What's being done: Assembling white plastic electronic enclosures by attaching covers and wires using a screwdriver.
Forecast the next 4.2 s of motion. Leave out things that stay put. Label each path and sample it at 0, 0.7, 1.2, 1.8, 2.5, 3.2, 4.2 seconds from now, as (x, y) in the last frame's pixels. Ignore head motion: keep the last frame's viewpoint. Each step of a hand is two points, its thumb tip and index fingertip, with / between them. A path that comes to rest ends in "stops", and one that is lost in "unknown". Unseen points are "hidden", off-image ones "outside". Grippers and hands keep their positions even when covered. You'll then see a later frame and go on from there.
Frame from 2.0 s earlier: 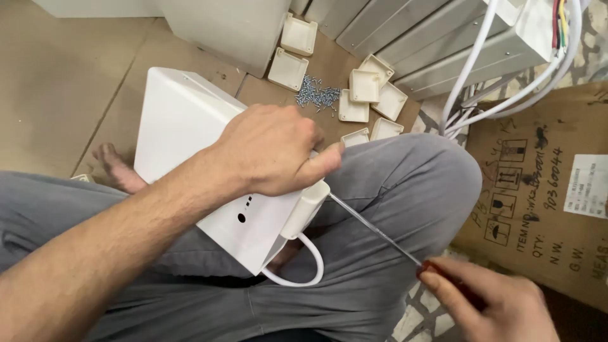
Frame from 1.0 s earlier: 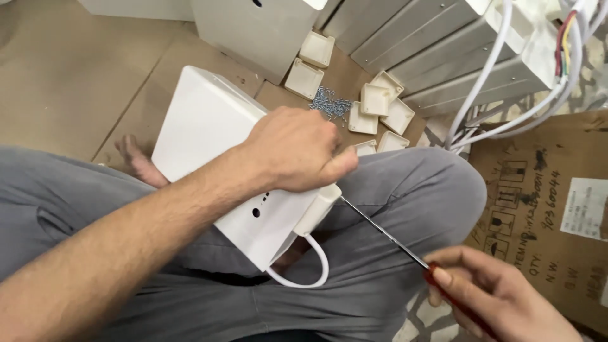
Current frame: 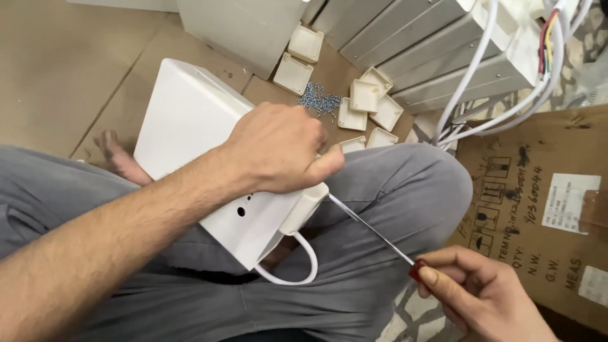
white enclosure with cover and cable: (217, 163) (219, 164) (225, 167) (224, 165) (207, 142) (71, 1) outside
red-handled screwdriver: (410, 263) (411, 264) (429, 268) (319, 202) (291, 154) (222, 106) (198, 113)
left hand: (334, 155)/(297, 159) (339, 159)/(295, 160) (341, 148)/(304, 158) (338, 144)/(302, 155) (258, 38)/(245, 72) (116, 14)/outside outside
right hand: (429, 275)/(422, 269) (426, 281)/(425, 269) (438, 292)/(436, 267) (297, 231)/(327, 182) (249, 186)/(279, 144) (186, 126)/(186, 125) (164, 134)/(166, 134)

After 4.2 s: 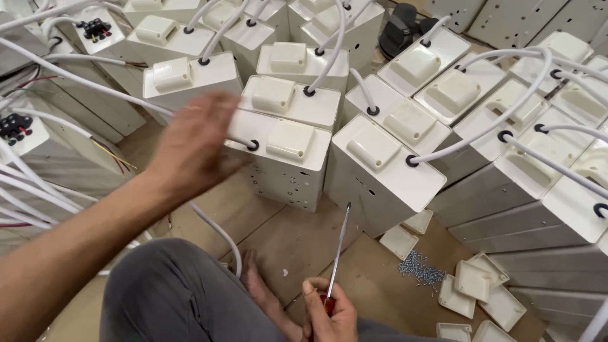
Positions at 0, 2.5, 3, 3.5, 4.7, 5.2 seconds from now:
red-handled screwdriver: (333, 276) hidden hidden (340, 246) (389, 297) outside
white enclosure with black terminal block: (47, 161) (5, 176) (12, 205) (39, 186) (245, 259) (318, 302)
left hand: (244, 162)/(238, 100) outside (48, 230)/outside (59, 227)/outside (243, 301)/(291, 224) outside

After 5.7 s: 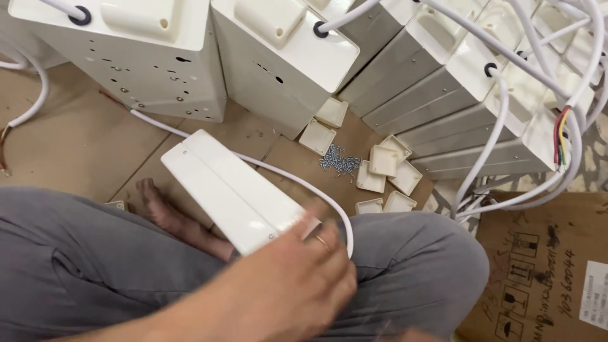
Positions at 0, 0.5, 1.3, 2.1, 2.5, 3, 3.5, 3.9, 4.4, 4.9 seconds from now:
red-handled screwdriver: (356, 283) (269, 321) stops
white enclosure with black terminal block: (237, 198) (246, 220) stops
small cream plastic cover: (383, 161) (383, 161) (334, 168) (270, 138) (270, 140) (272, 135) (254, 135) (256, 151) (282, 219) (156, 88)
left hand: (323, 306)/(338, 265) (257, 236)/(290, 155) (262, 168)/(267, 125) (276, 155)/(277, 145) (276, 155)/(279, 143) (277, 149)/(278, 142) (267, 158)/(279, 143) (273, 192)/(289, 179) (283, 243)/(299, 230) (172, 93)/(188, 83)

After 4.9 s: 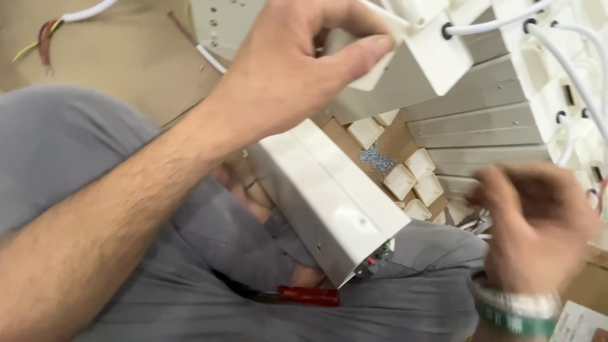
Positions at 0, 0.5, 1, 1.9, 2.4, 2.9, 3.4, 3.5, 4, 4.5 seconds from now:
red-handled screwdriver: (287, 294) (287, 294) (287, 294) (287, 294) (287, 294) (287, 294) (260, 301) (255, 303) (274, 292) (485, 217)
small cream plastic cover: (366, 48) (354, 3) (354, 22) (340, 35) (342, 35) (398, 73) (360, 95) (364, 100) (373, 72) (372, 51)
left hand: (378, 57)/(382, 52) outside/(364, 0) (363, 28)/(362, 26) (351, 49)/(351, 43) (353, 52)/(351, 50) (399, 115)/(410, 111) (373, 82)/(379, 86) (377, 77)/(374, 83) (384, 53)/(372, 71) (375, 97)/(365, 89)
right hand: (483, 172)/(487, 173) (377, 151)/(376, 146) (372, 157)/(373, 150) (388, 145)/(390, 135) (406, 137)/(399, 126) (417, 128)/(429, 99) (244, 333)/(235, 314) (279, 304)/(278, 292) (411, 303)/(410, 287) (512, 254)/(531, 227)

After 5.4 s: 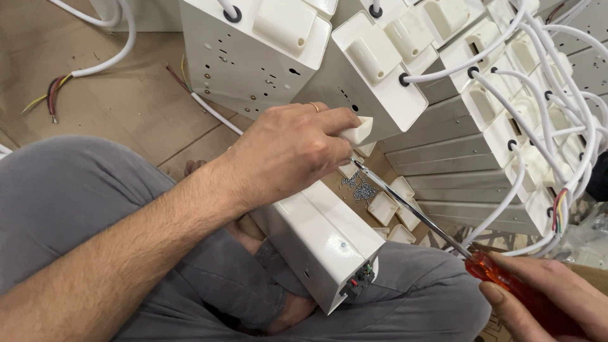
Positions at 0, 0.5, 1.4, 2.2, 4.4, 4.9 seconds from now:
red-handled screwdriver: (461, 250) (460, 252) (455, 256) (531, 219) outside outside
white enclosure with black terminal block: (309, 233) (309, 233) (309, 233) (309, 233) (310, 213) (309, 211)
small cream plastic cover: (355, 130) (356, 134) (358, 147) (426, 198) (404, 287) (399, 290)
small metal screw: (354, 161) (352, 165) (348, 175) hidden (344, 272) (353, 276)
left hand: (340, 153)/(331, 158) (335, 154)/(329, 158) (334, 167)/(330, 168) (428, 214)/(432, 155) (377, 324)/(425, 268) (378, 327)/(432, 263)
right hand: (488, 286)/(495, 256) (486, 285)/(491, 258) (480, 285)/(483, 260) (432, 238)/(447, 234) outside outside

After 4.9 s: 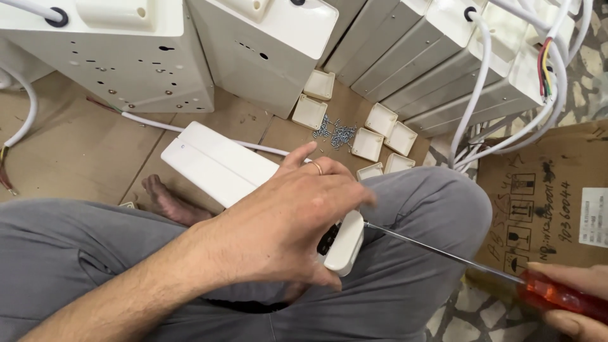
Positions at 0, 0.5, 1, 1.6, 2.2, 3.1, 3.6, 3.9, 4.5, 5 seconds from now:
white enclosure with black terminal block: (255, 190) (252, 188) (248, 188) (247, 188) (248, 187) (245, 185) (240, 185) (239, 183) stops
small cream plastic cover: (344, 243) (334, 241) (329, 241) (326, 242) (326, 235) (316, 234) (312, 233) stops
left hand: (334, 288)/(370, 203) (323, 280)/(367, 181) (322, 256)/(365, 181) (318, 254)/(362, 179) (308, 276)/(341, 186) (302, 264)/(332, 199) (297, 263)/(330, 194) (295, 266)/(330, 193) stops
right hand: (554, 309)/(539, 274) (529, 301)/(517, 263) (528, 299)/(518, 264) (532, 297)/(516, 257) (528, 295)/(529, 265) (533, 294)/(532, 283) (533, 293)/(527, 276) (522, 290)/(528, 256) (536, 298)/(542, 283) (541, 293)/(551, 279)

